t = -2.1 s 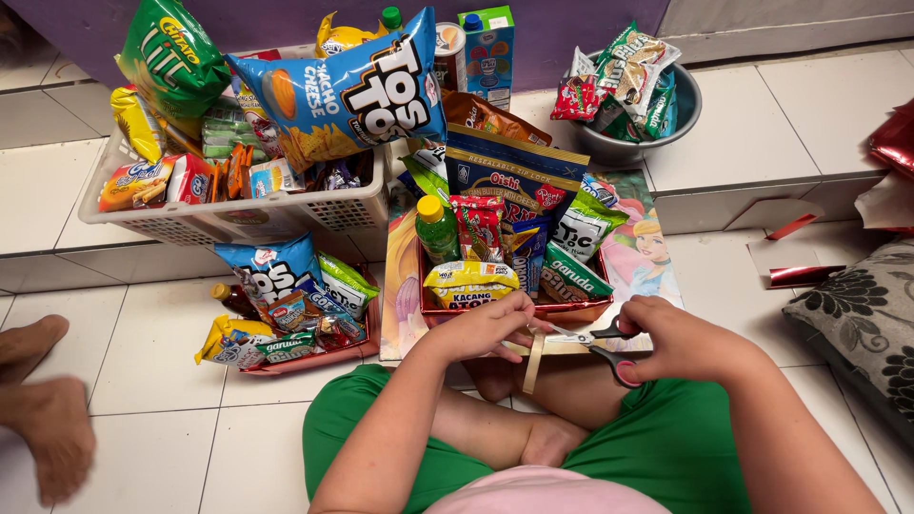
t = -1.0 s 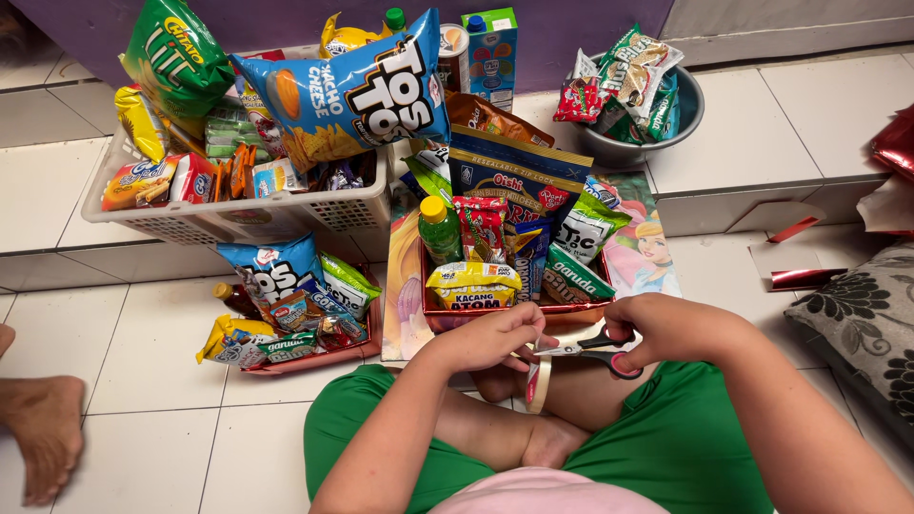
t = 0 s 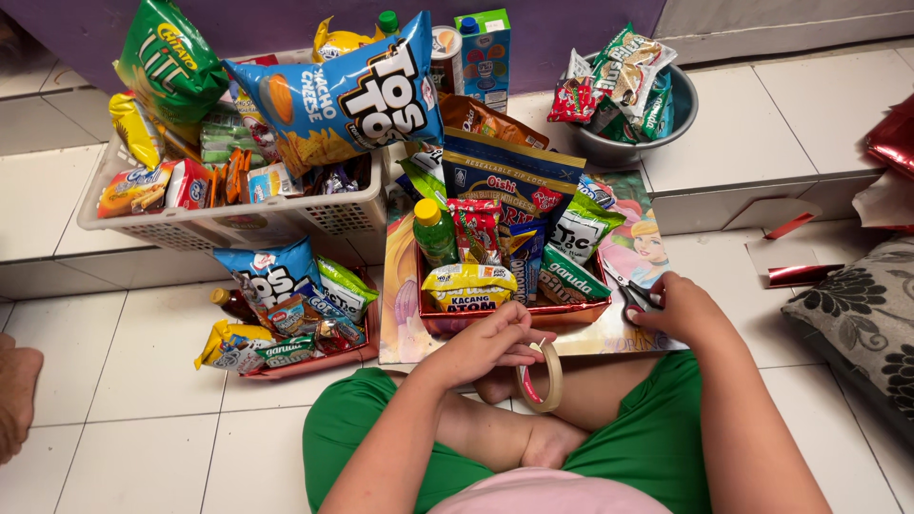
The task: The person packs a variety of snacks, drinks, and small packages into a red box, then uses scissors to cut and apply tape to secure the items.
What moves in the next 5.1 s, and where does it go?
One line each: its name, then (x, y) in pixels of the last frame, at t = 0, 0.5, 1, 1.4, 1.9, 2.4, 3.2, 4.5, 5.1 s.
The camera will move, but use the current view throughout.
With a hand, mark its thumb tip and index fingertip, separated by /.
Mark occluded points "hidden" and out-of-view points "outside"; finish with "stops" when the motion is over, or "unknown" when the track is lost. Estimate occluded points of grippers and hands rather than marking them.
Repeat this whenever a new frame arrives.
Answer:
roll of tape: (538, 376) (662, 359) (631, 271) (639, 273) stops
small light blue and orange packet: (271, 183) (271, 183) (271, 183) (271, 183) (271, 183) (271, 183) (271, 183) (271, 183) (241, 169)
left hand: (525, 323)/(524, 332) (533, 318)/(530, 329) (528, 325)/(534, 322) (549, 344)/(553, 340) (509, 318)/(507, 293) (530, 289)/(543, 266) (545, 287)/(547, 269) (259, 189)/(236, 191) (228, 167)/(196, 162)
right hand: (628, 317)/(654, 298) (662, 367)/(664, 381) (630, 274)/(633, 280) (567, 338)/(563, 337) (623, 284)/(627, 277) (585, 294)/(598, 254) (589, 279)/(612, 238) (590, 290)/(614, 259) (592, 290)/(615, 259)

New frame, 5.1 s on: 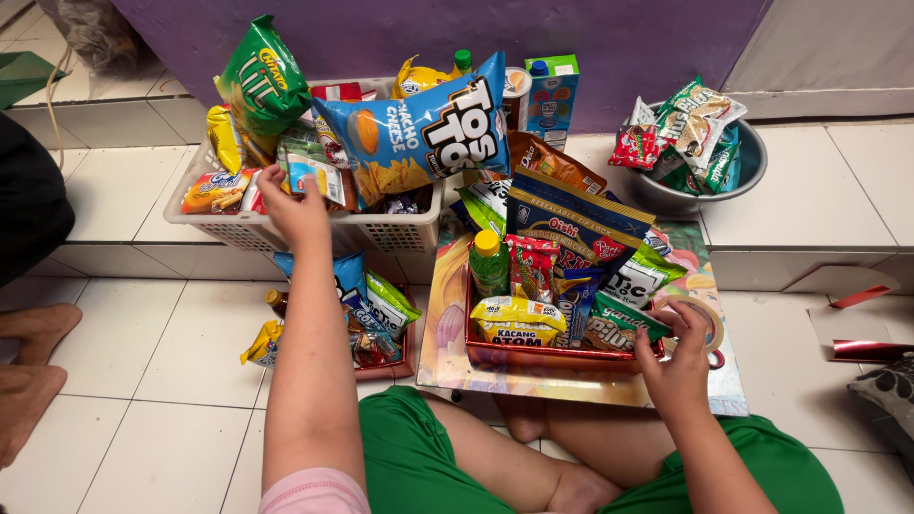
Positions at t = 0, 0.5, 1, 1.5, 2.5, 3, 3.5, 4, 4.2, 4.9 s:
large blue Tos Tos chip bag: (416, 136) (416, 136) (427, 135) (431, 136) (431, 136) (436, 135) (432, 126) (433, 123) (428, 116) (420, 136)
pink Sponge snack packet: hidden hidden hidden hidden hidden hidden hidden (410, 197) (404, 189) (576, 303)
left hand: (307, 176)/(281, 169) (402, 204)/(388, 205) (409, 192)/(386, 196) (389, 191)/(384, 190) (418, 205)/(423, 206) (420, 201)/(423, 200) (404, 206)/(412, 210) (397, 198)/(403, 188) (390, 190)/(396, 181) (552, 265)/(560, 257)
right hand: (642, 333)/(670, 305) (641, 335)/(672, 306) (642, 334)/(671, 306) (641, 334)/(672, 305) (642, 336)/(673, 306) (643, 334)/(676, 305) (639, 334)/(672, 303) (639, 334)/(670, 302) (641, 334)/(671, 302) (639, 342)/(706, 281)

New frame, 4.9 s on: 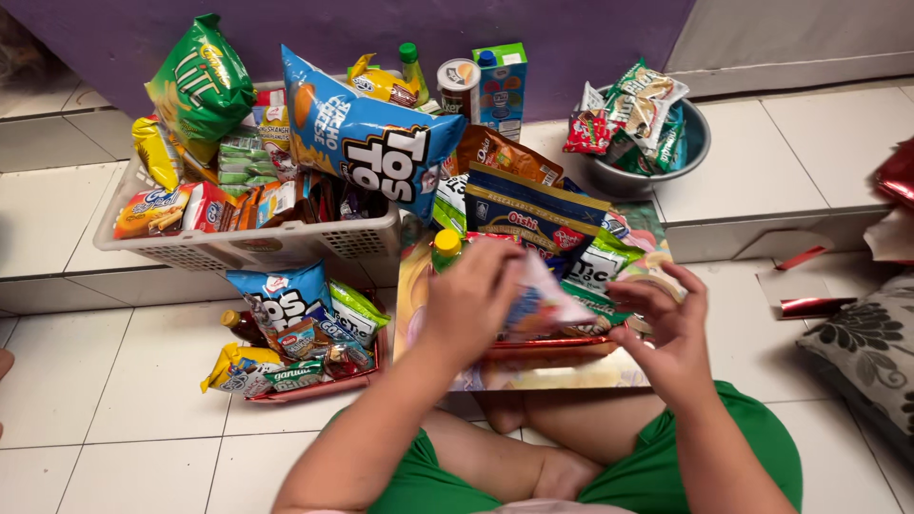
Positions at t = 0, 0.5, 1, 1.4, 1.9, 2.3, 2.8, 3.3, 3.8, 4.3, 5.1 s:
green Garuda Pilus packet: (597, 301) (597, 301) (597, 301) (622, 324) (609, 316) (607, 308) (600, 305) (595, 298) (593, 297) (599, 301) (609, 306)
pink Sponge snack packet: (543, 300) (621, 294) (569, 315) (565, 316) (575, 314) (574, 321) (582, 316) (583, 315) (585, 316) (583, 314) (557, 319)
left hand: (516, 264)/(523, 255) (521, 291)/(527, 281) (555, 315)/(552, 294) (552, 330)/(545, 303) (565, 325)/(564, 292) (563, 311)/(563, 291) (578, 309)/(577, 297) (575, 300)/(572, 296) (579, 300)/(572, 298) (579, 303)/(573, 297) (457, 331)/(457, 306)
right hand: (608, 331)/(665, 265) (639, 324)/(703, 289) (586, 331)/(635, 289) (595, 323)/(637, 278) (610, 306)/(641, 259) (613, 305)/(647, 264) (604, 317)/(612, 318) (594, 303)/(606, 311) (603, 304)/(610, 311) (596, 303)/(612, 298) (618, 309)/(622, 293)

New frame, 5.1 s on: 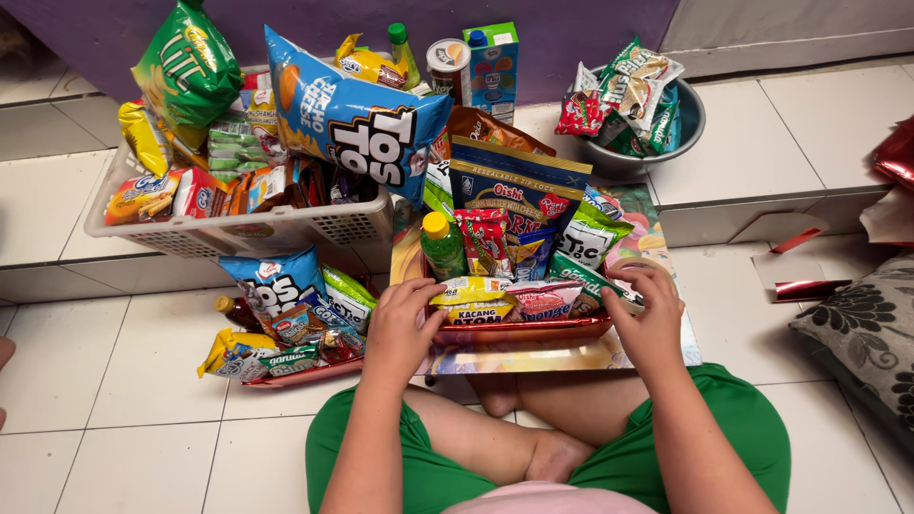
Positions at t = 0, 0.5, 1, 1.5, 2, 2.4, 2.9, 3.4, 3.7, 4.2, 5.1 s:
large blue Tos Tos chip bag: (354, 119) (354, 119) (354, 119) (354, 119) (354, 119) (354, 119) (354, 119) (354, 119) (354, 117) (281, 100) (236, 138)
golden yellow snack bag: (371, 64) (371, 64) (371, 64) (371, 64) (371, 64) (371, 64) (371, 64) (371, 64) (371, 64) (366, 69) (367, 99)
left hand: (444, 313)/(444, 288) (442, 298)/(441, 298) (442, 311)/(435, 282) (462, 311)/(440, 278) (453, 318)/(444, 291) (464, 316)/(450, 278) (457, 290)/(455, 289) (418, 258)/(421, 259) (403, 206)/(380, 195) (336, 143)/(261, 127) (291, 168)/(227, 164)
right hand: (605, 290)/(608, 274) (525, 311)/(524, 286) (504, 306)/(500, 277) (505, 291)/(502, 275) (504, 298)/(499, 279) (525, 280)/(523, 261) (518, 295)/(514, 289) (471, 158)/(470, 148) (449, 124)/(450, 94) (381, 72)/(368, 48) (387, 109)/(376, 52)

